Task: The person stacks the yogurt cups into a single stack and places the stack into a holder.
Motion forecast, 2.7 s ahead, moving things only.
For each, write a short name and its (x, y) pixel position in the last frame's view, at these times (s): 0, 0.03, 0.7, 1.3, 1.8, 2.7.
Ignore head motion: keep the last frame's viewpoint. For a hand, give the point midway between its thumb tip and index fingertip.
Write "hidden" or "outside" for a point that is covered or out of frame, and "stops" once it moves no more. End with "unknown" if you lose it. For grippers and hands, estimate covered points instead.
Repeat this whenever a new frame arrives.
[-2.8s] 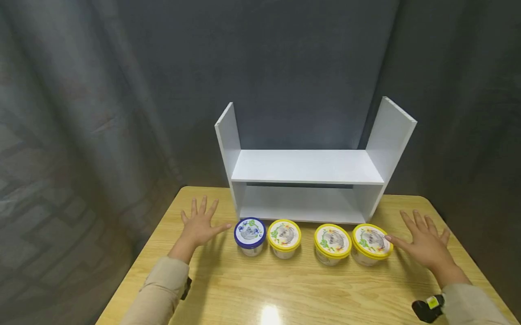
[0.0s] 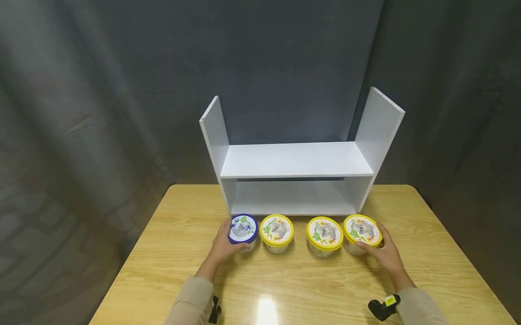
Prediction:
yogurt cup with blue lid: (243, 232) (244, 232) (237, 230) (242, 220) (264, 216) (307, 214)
left hand: (241, 233) (241, 233) (233, 230) (238, 219) (260, 214) (303, 211)

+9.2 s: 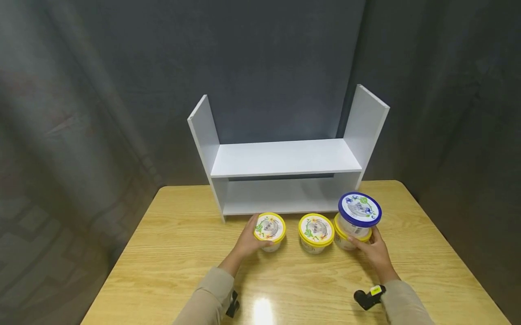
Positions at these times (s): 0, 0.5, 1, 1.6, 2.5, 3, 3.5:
yogurt cup with yellow lid: (270, 232) (270, 232) (270, 233) (276, 225) (292, 214) (309, 208) (323, 200)
left hand: (268, 230) (268, 231) (268, 232) (272, 223) (290, 211) (306, 204) (321, 196)

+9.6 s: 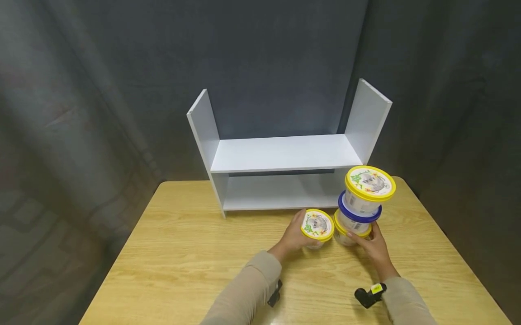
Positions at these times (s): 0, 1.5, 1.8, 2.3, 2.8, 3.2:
yogurt cup with yellow lid: (317, 229) (314, 219) (313, 214) (316, 200) (328, 185) (339, 175)
left hand: (316, 227) (313, 215) (312, 209) (314, 195) (326, 179) (337, 168)

